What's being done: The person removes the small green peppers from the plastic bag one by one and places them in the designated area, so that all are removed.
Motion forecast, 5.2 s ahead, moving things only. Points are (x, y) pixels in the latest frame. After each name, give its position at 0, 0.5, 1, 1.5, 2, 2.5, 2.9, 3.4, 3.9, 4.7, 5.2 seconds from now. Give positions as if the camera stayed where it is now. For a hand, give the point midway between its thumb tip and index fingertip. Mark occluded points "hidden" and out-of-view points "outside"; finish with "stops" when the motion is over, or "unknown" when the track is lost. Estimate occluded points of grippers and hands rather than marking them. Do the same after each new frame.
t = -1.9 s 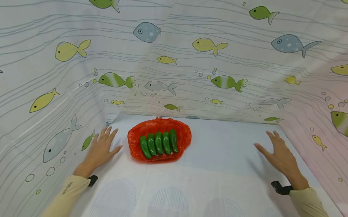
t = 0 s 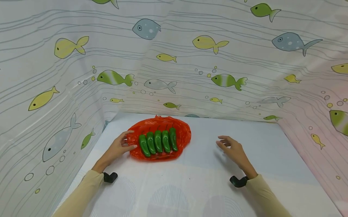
green pepper: (173, 139) (173, 139) (173, 139) (173, 139) (173, 140) (173, 141) (173, 141) (173, 144) (173, 145) (177, 142) (181, 139)
right hand: (215, 140) (196, 138) (183, 136) (173, 136) (168, 133) (168, 132) (167, 132) (167, 135) (167, 133) (171, 129) (176, 127)

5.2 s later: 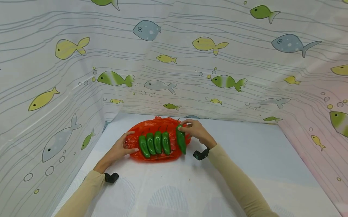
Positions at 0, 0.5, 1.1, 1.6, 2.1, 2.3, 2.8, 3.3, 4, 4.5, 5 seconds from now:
green pepper: (181, 140) (188, 139) (195, 139) (201, 139) (206, 139) (208, 140) (212, 139) stops
right hand: (176, 128) (182, 127) (190, 127) (196, 127) (202, 127) (204, 128) (209, 128) (210, 129) (210, 131) (210, 131) (213, 129)

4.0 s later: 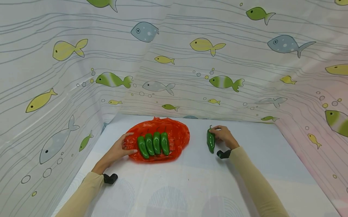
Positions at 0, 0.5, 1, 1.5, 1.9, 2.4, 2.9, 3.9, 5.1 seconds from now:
right hand: (209, 131) (209, 131) (211, 129) (211, 126) (202, 125) (190, 126) (180, 129) (166, 135) (160, 137)

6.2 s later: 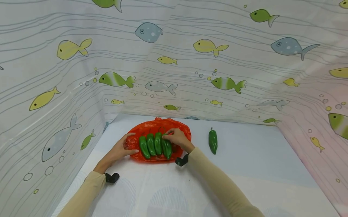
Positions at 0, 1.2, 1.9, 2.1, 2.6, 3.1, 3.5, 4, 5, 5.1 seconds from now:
green pepper: (167, 147) (173, 145) (181, 143) (183, 143) (192, 141) (201, 140) (208, 139) (214, 139) (222, 140) (223, 140)
right hand: (161, 137) (167, 134) (174, 132) (177, 131) (186, 130) (195, 128) (202, 128) (210, 127) (219, 129) (220, 129)

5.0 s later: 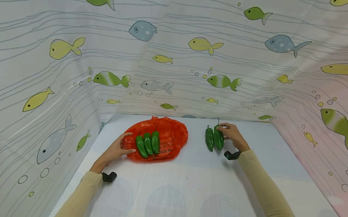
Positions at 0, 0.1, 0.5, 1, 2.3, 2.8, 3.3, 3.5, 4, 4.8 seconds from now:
right hand: (215, 127) (216, 127) (216, 130) (216, 131) (213, 126) (202, 126) (188, 127) (184, 128) (173, 130) (161, 133)

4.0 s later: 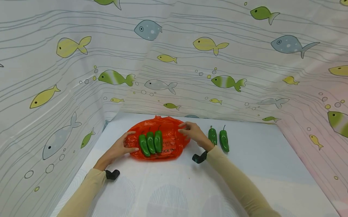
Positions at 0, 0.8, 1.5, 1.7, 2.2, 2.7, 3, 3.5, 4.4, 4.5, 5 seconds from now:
green pepper: (158, 142) (158, 142) (158, 142) (158, 142) (159, 142) (160, 145) (161, 145) (161, 144) (166, 143) (167, 143) (173, 141)
right hand: (176, 129) (164, 133) (159, 132) (158, 132) (155, 134) (154, 136) (154, 136) (154, 134) (159, 132) (160, 132) (165, 129)

